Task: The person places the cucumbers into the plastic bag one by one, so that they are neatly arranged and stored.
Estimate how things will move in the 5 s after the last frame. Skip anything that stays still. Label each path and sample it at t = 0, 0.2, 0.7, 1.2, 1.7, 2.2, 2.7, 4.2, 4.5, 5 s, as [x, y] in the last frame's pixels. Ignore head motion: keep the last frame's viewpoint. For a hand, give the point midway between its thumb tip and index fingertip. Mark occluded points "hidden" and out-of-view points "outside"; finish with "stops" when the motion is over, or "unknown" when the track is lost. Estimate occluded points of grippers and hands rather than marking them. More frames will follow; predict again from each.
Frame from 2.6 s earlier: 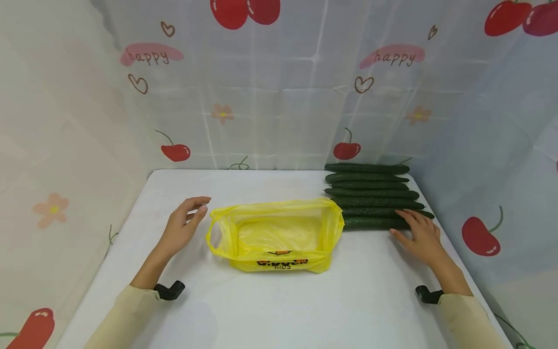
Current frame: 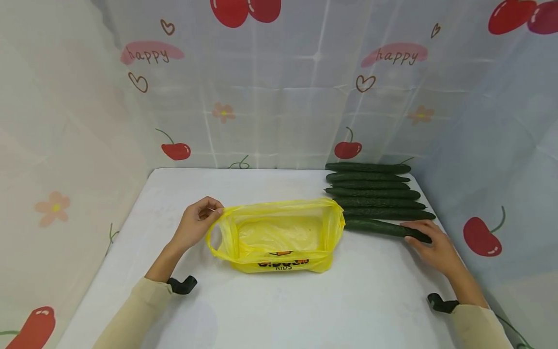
dark green cucumber: [385, 229] [389, 227] [395, 220] [384, 206] [363, 205] [338, 208] [319, 209] [283, 220] stops
right hand: [405, 233] [411, 233] [420, 228] [413, 218] [388, 214] [364, 214] [346, 213] [299, 219] [301, 222] [305, 225]

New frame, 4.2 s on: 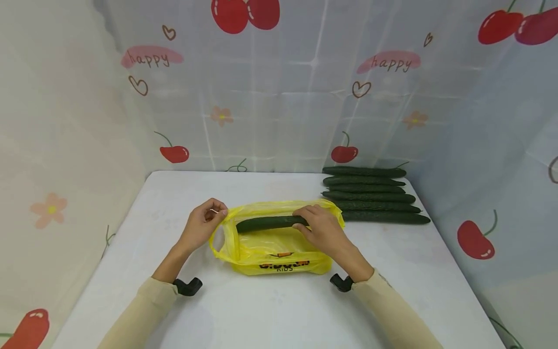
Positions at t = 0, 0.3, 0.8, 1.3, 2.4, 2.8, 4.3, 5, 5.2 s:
right hand: [296, 221] [298, 224] [302, 227] [312, 226] [316, 220] [325, 215] [392, 213] [395, 218] [394, 218]

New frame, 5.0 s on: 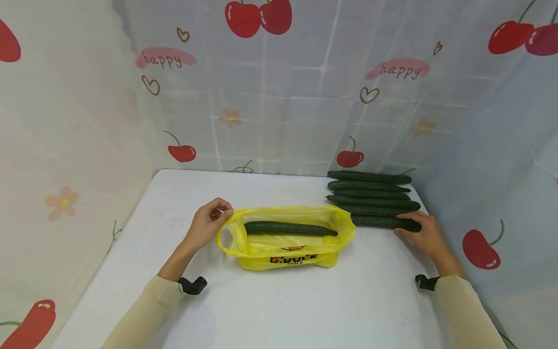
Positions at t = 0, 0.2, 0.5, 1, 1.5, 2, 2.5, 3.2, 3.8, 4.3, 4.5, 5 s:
dark green cucumber: [379, 222] [378, 222] [376, 222] [374, 223] [380, 221] [387, 217] [383, 209] [360, 205] [337, 212] [318, 217] [310, 219] [298, 225]
right hand: [399, 224] [398, 223] [398, 223] [400, 225] [407, 226] [417, 225] [415, 220] [388, 215] [366, 216] [348, 219] [342, 220] [330, 223]

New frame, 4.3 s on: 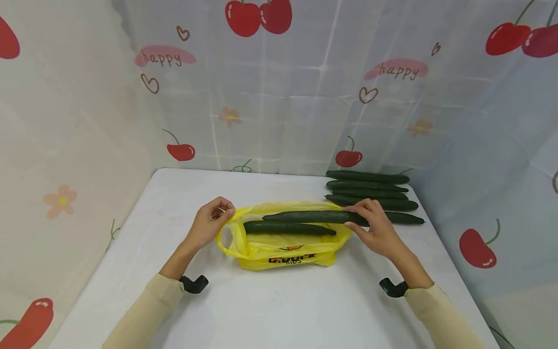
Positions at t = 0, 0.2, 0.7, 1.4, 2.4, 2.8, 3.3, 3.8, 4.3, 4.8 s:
dark green cucumber: [316, 216] [308, 218] [297, 224] [288, 228] [286, 236] [287, 237] [292, 237] stops
right hand: [347, 218] [341, 219] [328, 222] [314, 226] [306, 237] [313, 237] [328, 234] [334, 229] [369, 215] [396, 218]

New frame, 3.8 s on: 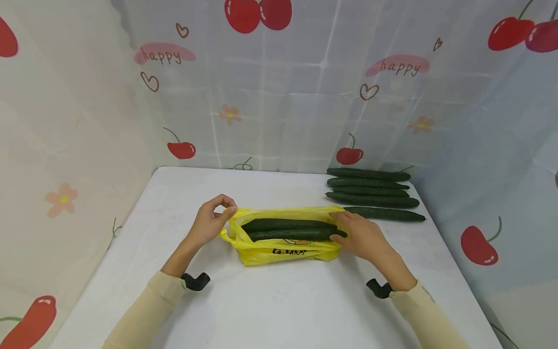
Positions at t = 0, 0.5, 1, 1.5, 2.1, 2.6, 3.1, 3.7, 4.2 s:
right hand: [334, 227] [370, 213] [397, 216] [402, 216] [399, 215] [400, 218] [404, 221] [406, 219] [412, 218]

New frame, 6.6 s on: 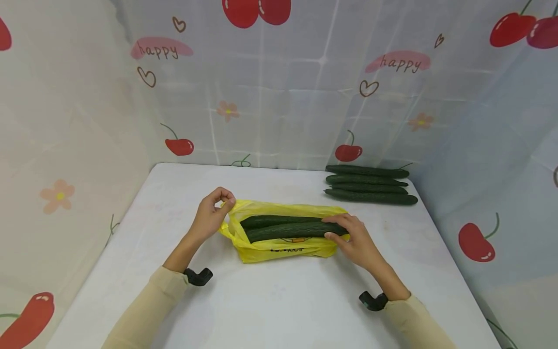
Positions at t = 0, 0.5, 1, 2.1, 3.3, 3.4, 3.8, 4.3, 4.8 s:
right hand: [327, 229] [320, 235] [324, 231] [354, 227] [354, 243] [345, 247] [334, 241] [337, 239] [334, 230]

